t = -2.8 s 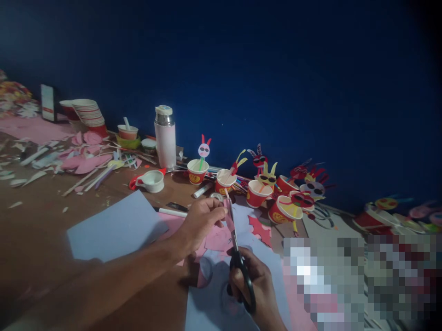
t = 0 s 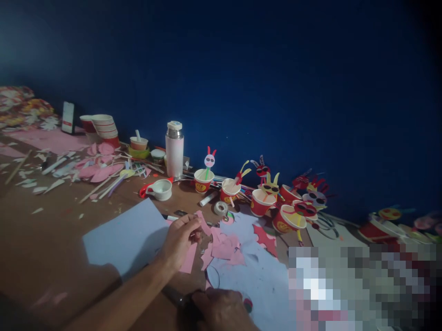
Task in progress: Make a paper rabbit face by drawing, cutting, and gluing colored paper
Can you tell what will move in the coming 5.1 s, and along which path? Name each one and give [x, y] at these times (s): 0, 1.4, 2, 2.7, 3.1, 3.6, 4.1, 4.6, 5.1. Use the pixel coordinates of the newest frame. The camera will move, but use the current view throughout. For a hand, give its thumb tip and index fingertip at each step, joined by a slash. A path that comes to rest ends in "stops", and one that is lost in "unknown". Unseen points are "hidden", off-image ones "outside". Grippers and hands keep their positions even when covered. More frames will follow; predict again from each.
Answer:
black-handled scissors: [183, 301] [245, 263] [248, 263] [240, 279] [232, 275] stops
small pink paper strip: [203, 222] [232, 267] [225, 258] [212, 228] [213, 229] [216, 234] stops
left hand: [203, 220]/[198, 228] [229, 261]/[227, 265] [228, 262]/[223, 266] [211, 240]/[212, 245] [217, 239]/[216, 244] [215, 246]/[217, 249] stops
right hand: [206, 317]/[198, 308] [231, 280]/[237, 261] [239, 276]/[240, 262] [246, 297]/[234, 295] [235, 290]/[229, 293] [236, 294]/[230, 297] [233, 294]/[229, 295] [233, 294]/[226, 294] [233, 292]/[228, 300]

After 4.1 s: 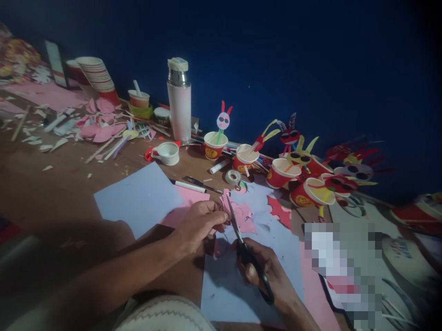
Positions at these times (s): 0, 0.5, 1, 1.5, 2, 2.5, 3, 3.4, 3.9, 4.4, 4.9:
black-handled scissors: [242, 247] [242, 245] [242, 245] [240, 244] [239, 244] [238, 243] [220, 242] [185, 244] [193, 266] stops
small pink paper strip: [227, 204] [226, 203] [225, 203] [224, 203] [224, 203] [224, 203] [198, 177] [203, 182] [227, 206] [252, 237] [254, 236]
left hand: [226, 215]/[227, 219] [227, 215]/[227, 219] [228, 215]/[227, 218] [228, 214]/[226, 218] [230, 214]/[225, 217] [229, 214]/[226, 217] [209, 191]/[205, 195] [214, 197]/[208, 198] [229, 219]/[224, 222] [251, 235]/[246, 250] [258, 242]/[246, 244]
right hand: [244, 266]/[237, 261] [244, 266]/[235, 259] [245, 264]/[236, 265] [242, 262]/[234, 263] [241, 260]/[230, 258] [237, 255]/[229, 255] [233, 262]/[226, 241] [203, 268]/[197, 256] [239, 244]/[233, 242] [263, 239]/[259, 243] [258, 234]/[260, 246]

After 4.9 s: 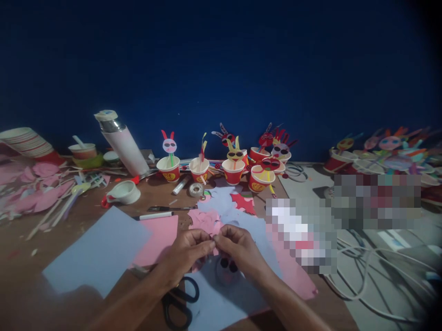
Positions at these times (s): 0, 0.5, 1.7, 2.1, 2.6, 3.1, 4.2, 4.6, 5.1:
small pink paper strip: [213, 238] [210, 244] [211, 243] [206, 240] [204, 241] [199, 235] [203, 233] [200, 231] [205, 238]
small pink paper strip: hidden hidden hidden hidden hidden [217, 232] [215, 236] [214, 238] [210, 238]
left hand: [216, 242]/[211, 249] [213, 242]/[208, 249] [208, 247]/[213, 252] [207, 245]/[198, 250] [205, 247]/[199, 253] [196, 225]/[204, 229] [201, 244]/[207, 232] [201, 235]/[200, 225] [205, 239]/[203, 234]
right hand: [214, 235]/[221, 244] [215, 234]/[221, 244] [214, 239]/[214, 245] [215, 234]/[212, 234] [210, 238]/[215, 245] [218, 229]/[224, 237] [216, 232]/[221, 240] [215, 233]/[220, 241] [211, 242]/[210, 247]

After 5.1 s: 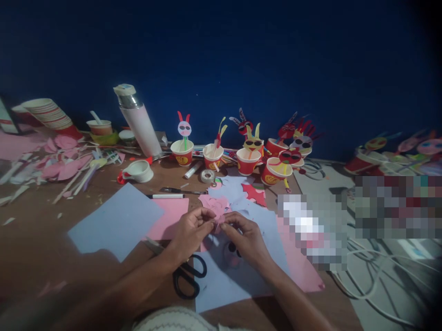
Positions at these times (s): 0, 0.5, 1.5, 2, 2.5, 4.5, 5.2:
small pink paper strip: [216, 222] [221, 224] [245, 214] [231, 232] [231, 236] [232, 235] [224, 229]
small pink paper strip: [222, 222] [228, 218] [250, 209] [236, 227] [237, 228] [237, 227] [228, 215]
jagged pink paper scrap: [215, 204] [215, 204] [216, 210] [223, 206] hidden [186, 184] [186, 184]
left hand: [217, 222]/[214, 217] [222, 228]/[219, 227] [218, 221]/[217, 201] [221, 213]/[222, 211] [192, 179]/[197, 175] [162, 274]/[174, 262] [220, 251]/[223, 247]
right hand: [223, 225]/[221, 230] [232, 219]/[232, 224] [253, 207]/[255, 212] [239, 224]/[240, 231] [240, 227]/[241, 235] [240, 225]/[241, 234] [231, 219]/[233, 226]

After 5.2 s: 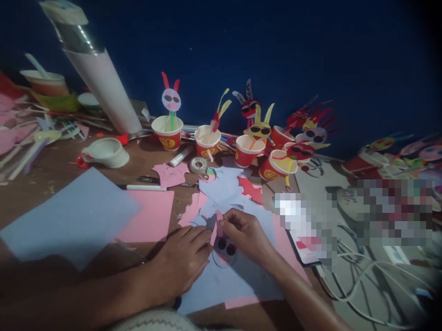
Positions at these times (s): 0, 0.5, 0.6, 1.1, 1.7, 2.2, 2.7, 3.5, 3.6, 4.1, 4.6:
small pink paper strip: [214, 232] [213, 226] [214, 224] [214, 224] [217, 218] [218, 214] [222, 213] [228, 226] [226, 224] [214, 214] [215, 215]
small pink paper strip: [220, 217] [220, 221] [231, 215] [229, 220] [225, 219] [233, 225] [231, 217] [233, 223] [231, 231] [226, 222] [223, 219]
left hand: [208, 258]/[211, 252] [206, 255]/[212, 250] [206, 254]/[212, 250] [204, 242]/[213, 238] [211, 230]/[216, 227] [220, 228]/[222, 233] [230, 229]/[223, 238] [226, 242]/[224, 244] [224, 236]/[223, 237] [214, 247]/[218, 236] [213, 251]/[217, 235]
right hand: [223, 222]/[225, 230] [225, 220]/[221, 225] [233, 216]/[232, 222] [232, 219]/[233, 232] [226, 222]/[228, 229] [236, 218]/[239, 233] [242, 219]/[242, 231] [229, 231]/[235, 240] [234, 225]/[239, 239] [231, 223]/[231, 235] [226, 225]/[228, 229]

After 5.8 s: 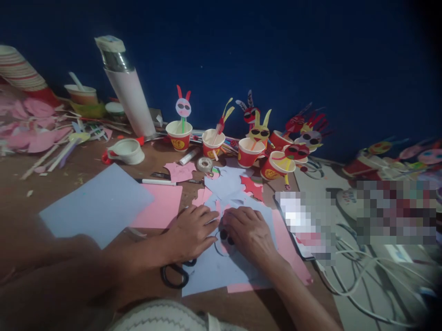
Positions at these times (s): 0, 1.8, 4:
white marker with black cap: [156, 182] [156, 182] [180, 198]
left hand: [216, 238]/[220, 225] [208, 216]/[207, 216] [170, 197]/[175, 196]
right hand: [230, 224]/[224, 220] [241, 219]/[237, 224] [235, 214]/[232, 219]

